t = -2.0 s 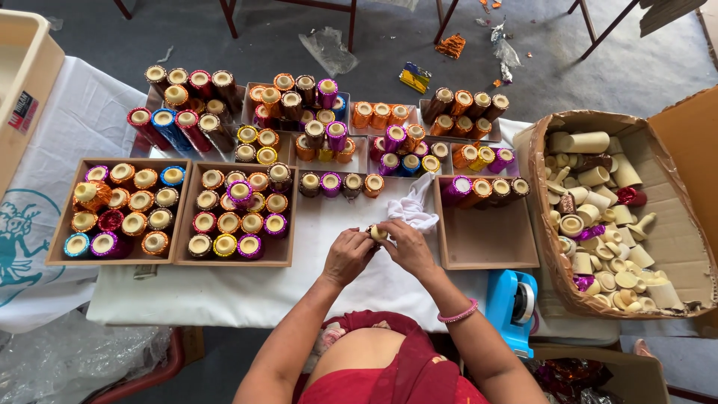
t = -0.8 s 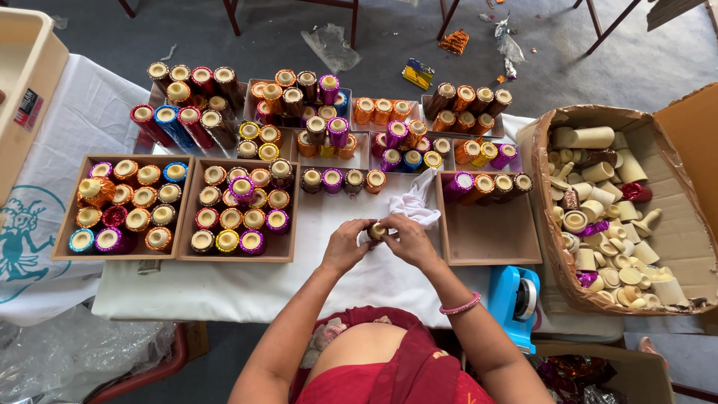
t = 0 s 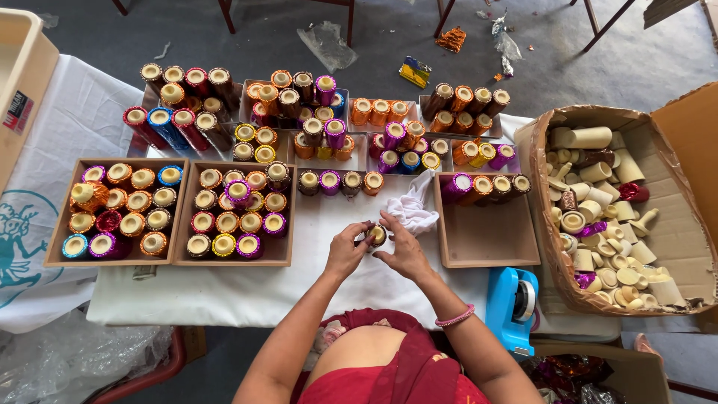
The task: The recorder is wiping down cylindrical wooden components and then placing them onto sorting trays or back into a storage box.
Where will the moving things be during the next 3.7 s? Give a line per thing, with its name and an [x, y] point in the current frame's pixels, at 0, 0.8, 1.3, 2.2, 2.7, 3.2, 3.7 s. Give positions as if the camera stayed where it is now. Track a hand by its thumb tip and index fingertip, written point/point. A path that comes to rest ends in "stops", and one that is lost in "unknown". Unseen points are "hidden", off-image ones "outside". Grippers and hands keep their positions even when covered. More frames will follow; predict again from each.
brown foil-wrapped wooden cylinder: [376, 236] [501, 209] [508, 202] [503, 202] [519, 186] stops
left hand: [372, 236]/[371, 226] [346, 267]/[344, 231] [344, 268]/[342, 234] [345, 267]/[343, 232] [349, 264]/[346, 229] [379, 264]/[385, 220] [377, 256]/[386, 220]
right hand: [375, 254]/[381, 212] [489, 209]/[523, 194] [500, 199]/[525, 199] [487, 206]/[517, 203] [535, 200]/[540, 203] [565, 164]/[581, 161] [539, 194]/[563, 176]

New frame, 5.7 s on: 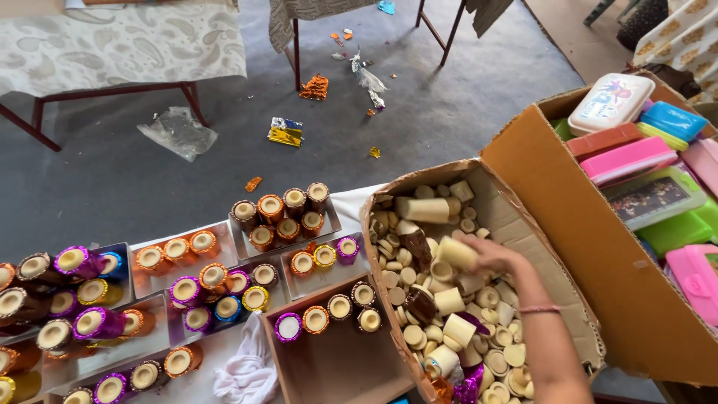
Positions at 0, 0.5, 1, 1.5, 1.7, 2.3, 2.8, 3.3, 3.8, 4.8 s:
plain cream wooden cylinder: [461, 191] [452, 178] [443, 230] [443, 239] [309, 346] outside outside outside outside outside
white wiping cloth: [247, 370] [247, 370] [247, 370] [247, 370] [247, 370] [264, 363] outside outside outside outside
right hand: [469, 275]/[451, 243] [456, 189]/[466, 171] [443, 242]/[437, 221] [442, 264]/[460, 236] [309, 371]/[322, 320] outside/[239, 399] outside outside outside outside

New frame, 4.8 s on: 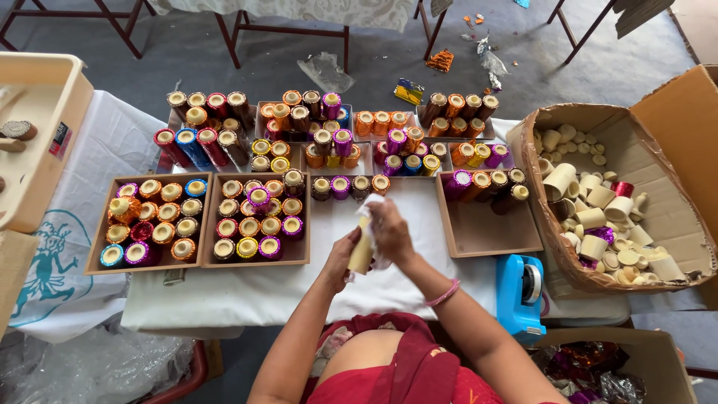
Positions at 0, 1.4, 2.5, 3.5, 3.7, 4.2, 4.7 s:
plain cream wooden cylinder: [361, 249] [361, 266] [375, 239] [383, 253] [384, 256] hidden hidden
white wiping cloth: [374, 224] [384, 218] [392, 228] [372, 214] [379, 219] [359, 217] [363, 224]
left hand: [355, 229]/[369, 231] [357, 239]/[372, 240] [359, 227]/[368, 217] [340, 213]/[360, 215] [350, 215]/[380, 213] [343, 218]/[359, 221] [352, 217]/[366, 218]
right hand: [372, 217]/[370, 205] [359, 273]/[357, 248] [402, 217]/[391, 213] [364, 249]/[356, 225] [365, 224]/[364, 203] [355, 241]/[348, 218] [361, 234]/[356, 221]

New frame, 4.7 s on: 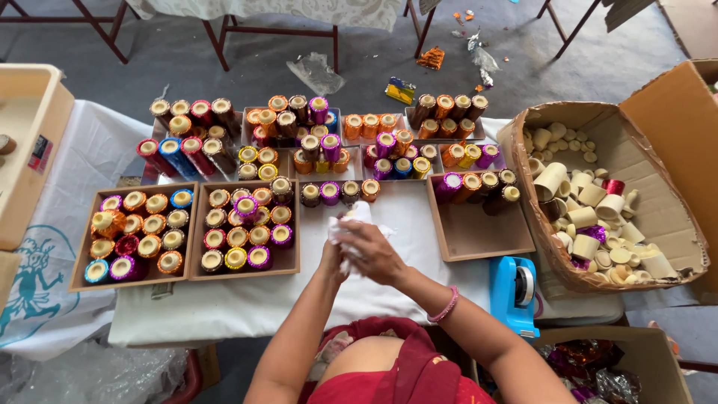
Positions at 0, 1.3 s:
white wiping cloth: [352, 230] [402, 222]
right hand: [351, 242]/[345, 228] [381, 210]/[388, 205]

